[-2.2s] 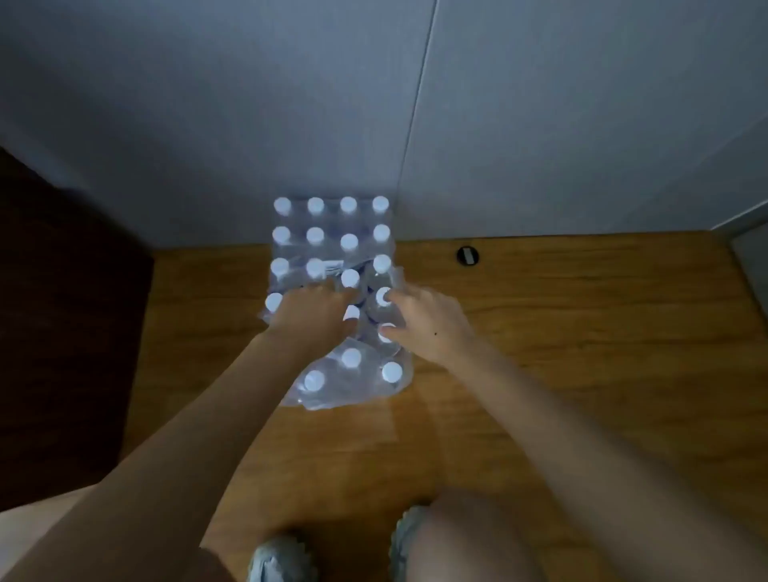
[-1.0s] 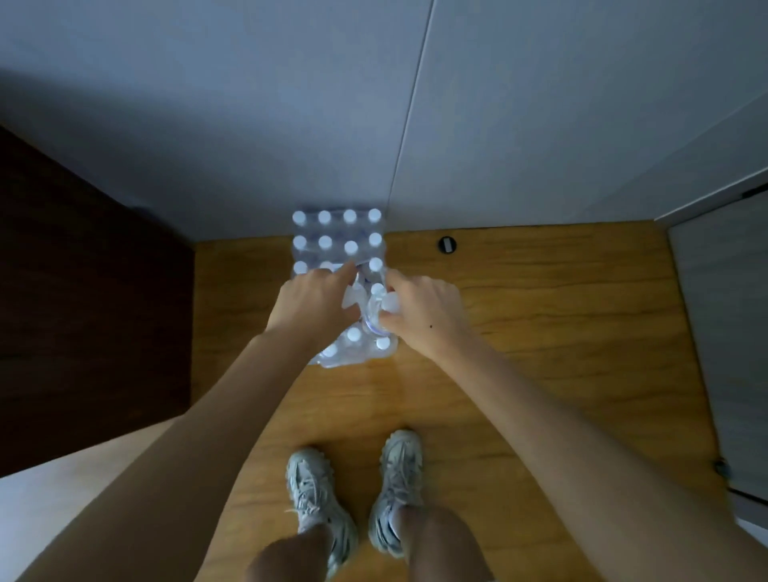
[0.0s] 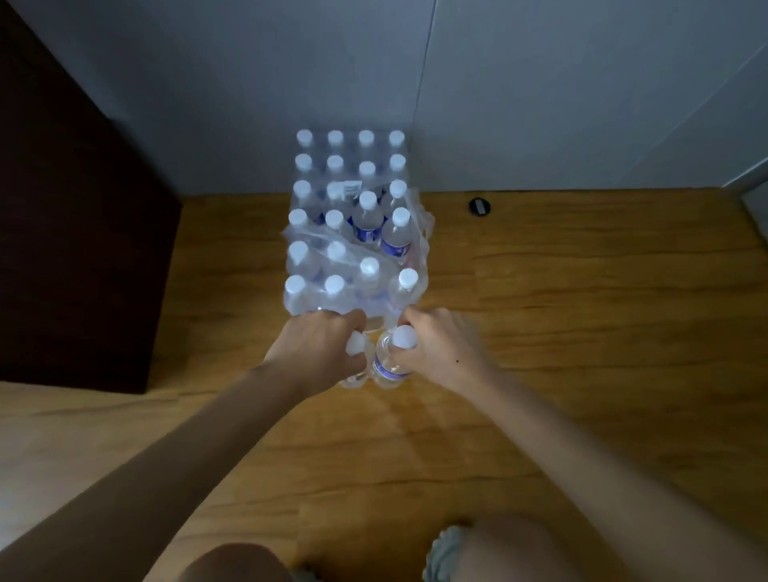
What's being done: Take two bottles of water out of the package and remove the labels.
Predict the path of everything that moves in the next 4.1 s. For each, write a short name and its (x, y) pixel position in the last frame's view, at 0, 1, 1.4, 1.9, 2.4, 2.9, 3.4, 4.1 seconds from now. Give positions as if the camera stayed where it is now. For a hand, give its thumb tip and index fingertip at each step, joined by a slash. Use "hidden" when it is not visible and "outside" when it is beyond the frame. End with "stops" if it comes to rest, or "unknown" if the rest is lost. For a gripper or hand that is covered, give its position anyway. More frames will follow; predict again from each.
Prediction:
clear water bottle with white cap: (354, 362) (342, 376) (341, 395) (354, 405) (340, 407) (335, 401) (338, 404) (331, 407)
clear water bottle with white cap: (394, 356) (383, 374) (377, 392) stops
blue bottle label: (389, 371) (380, 388) hidden hidden hidden (370, 414) stops
left hand: (357, 354)/(352, 337) (349, 357)/(341, 349) (342, 343)/(328, 348) (358, 422)/(343, 374) (357, 435)/(342, 390) (358, 425)/(327, 386) (358, 432)/(332, 388) (349, 436)/(332, 390)
right hand: (395, 351)/(408, 335) (379, 347)/(389, 325) (327, 423)/(338, 369) (335, 425)/(351, 375) (336, 409)/(339, 379) (355, 376)/(355, 368) (370, 373)/(363, 381) (388, 361)/(401, 344)

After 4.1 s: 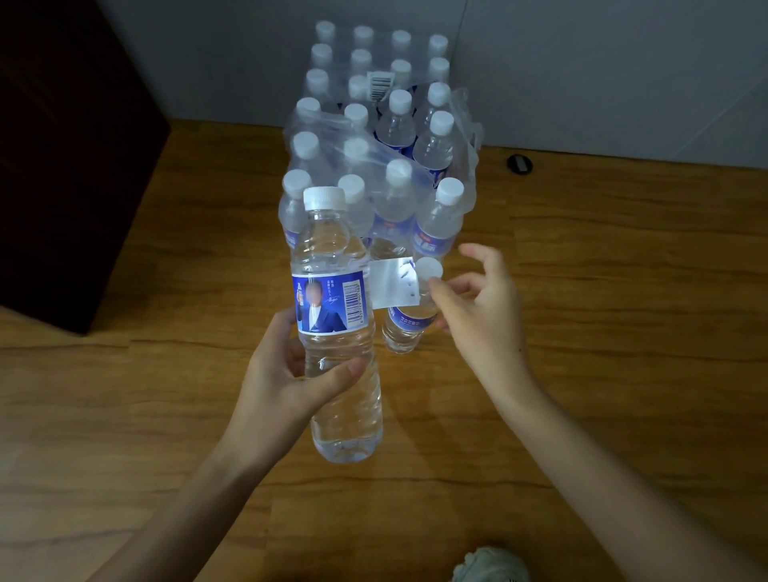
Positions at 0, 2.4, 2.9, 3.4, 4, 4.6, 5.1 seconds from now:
clear water bottle with white cap: (336, 326) (354, 368) (349, 392) (358, 413) (387, 367) (409, 332) (446, 292)
blue bottle label: (336, 301) (342, 357) (340, 390) (352, 414) (382, 367) (397, 321) (352, 282)
right hand: (425, 276)/(446, 253) (364, 400)/(336, 368) (365, 425)/(337, 387) (383, 443)/(346, 410) (406, 405)/(365, 370) (422, 365)/(397, 338) (442, 330)/(438, 306)

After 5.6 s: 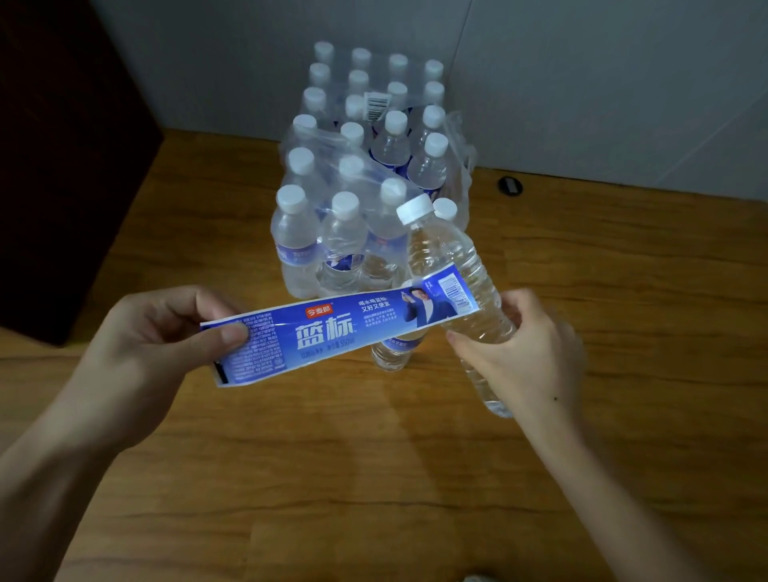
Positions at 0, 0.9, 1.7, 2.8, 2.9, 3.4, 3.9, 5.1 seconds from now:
clear water bottle with white cap: (458, 300) (421, 277) (370, 340) (363, 370) stops
clear water bottle with white cap: (400, 342) (400, 342) (400, 342) (498, 316) (499, 328) (448, 295) (466, 285) (449, 318)
blue bottle label: (342, 326) (315, 381) hidden (322, 401) stops
blue bottle label: (401, 343) (401, 343) (401, 343) (510, 321) (511, 331) (455, 281) (481, 257) (464, 304)
left hand: (237, 327)/(236, 338) (288, 361)/(297, 345) (392, 367)/(363, 291) (450, 385)/(428, 320) (467, 402)/(464, 356) (465, 357)/(426, 316) (473, 390)/(439, 320) (429, 272)/(429, 262)
right hand: (441, 329)/(485, 304) (403, 325)/(424, 296) (373, 380)/(389, 351) (504, 351)/(499, 269) (514, 368)/(491, 271) (406, 344)/(428, 295) (456, 325)/(449, 284) (410, 357)/(438, 294)

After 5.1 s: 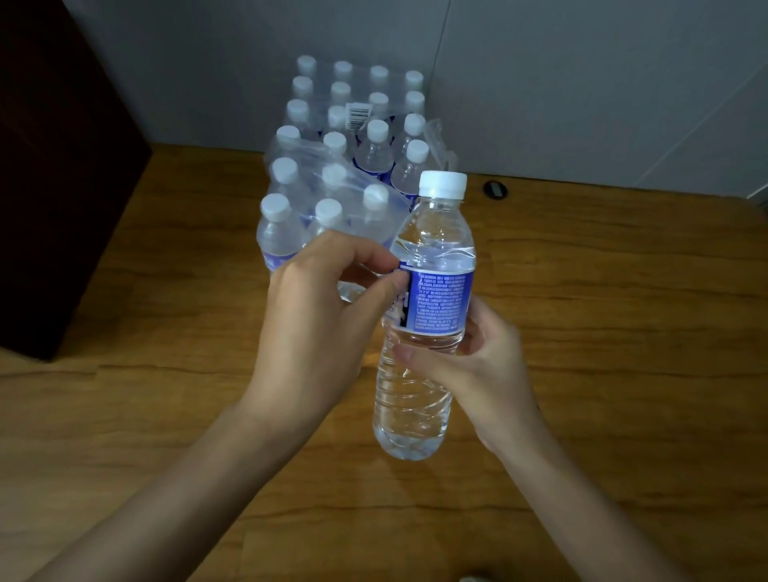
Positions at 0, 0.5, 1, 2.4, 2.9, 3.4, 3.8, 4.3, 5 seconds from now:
clear water bottle with white cap: (427, 317) (429, 312) (421, 322) (419, 372) (434, 363) (448, 353) (458, 317) (482, 293) (400, 334)
blue bottle label: (433, 300) (434, 297) (425, 315) (404, 355) (414, 370) (406, 343) (396, 309) (352, 297) (287, 349)
left hand: (404, 272)/(402, 262) (411, 287)/(415, 296) (347, 256)/(358, 240) (388, 259)/(433, 284) (373, 307)/(399, 295) (392, 313)/(404, 280) (389, 274)/(395, 302) (353, 296)/(351, 301) (291, 363)/(271, 334)
right hand: (389, 355)/(415, 293) (391, 344)/(419, 299) (387, 358)/(413, 305) (422, 413)/(383, 339) unknown

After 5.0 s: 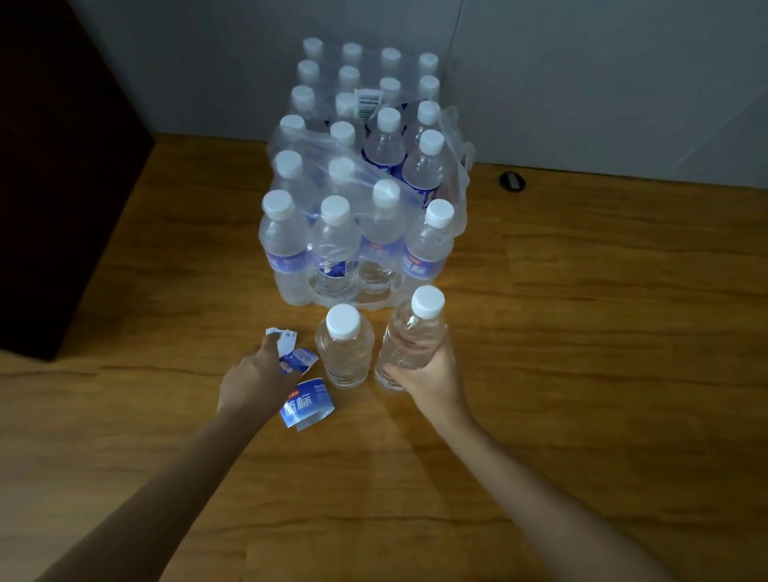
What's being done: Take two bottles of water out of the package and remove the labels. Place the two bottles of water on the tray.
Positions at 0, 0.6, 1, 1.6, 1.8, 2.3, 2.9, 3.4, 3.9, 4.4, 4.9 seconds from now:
blue bottle label: (292, 353) (269, 360) (269, 360) (269, 360) (269, 360) (269, 360) (269, 360) hidden hidden hidden hidden
left hand: (296, 366)/(275, 336) (366, 371)/(344, 304) (369, 361)/(351, 308) unknown

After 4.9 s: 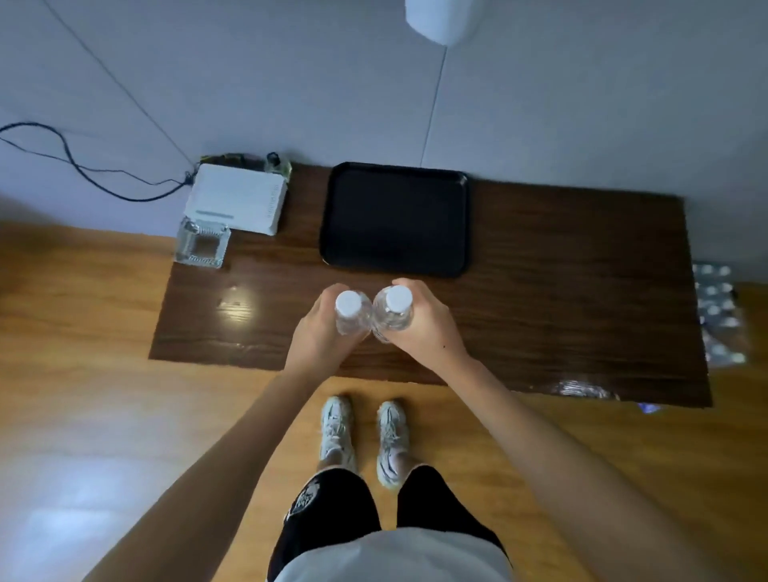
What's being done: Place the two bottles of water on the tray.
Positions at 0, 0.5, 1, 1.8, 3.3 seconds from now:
clear water bottle with white cap: (353, 313) (357, 293) (354, 289) (342, 188) (344, 146)
clear water bottle with white cap: (392, 311) (392, 301) (389, 303) (375, 195) (378, 148)
left hand: (376, 323)/(354, 294) (372, 308)/(357, 274) (367, 308)/(352, 269) (355, 201)/(337, 167) (359, 165)/(326, 131)
right hand: (373, 326)/(391, 286) (373, 313)/(395, 280) (374, 315)/(395, 282) (360, 206)/(380, 172) (362, 169)/(397, 143)

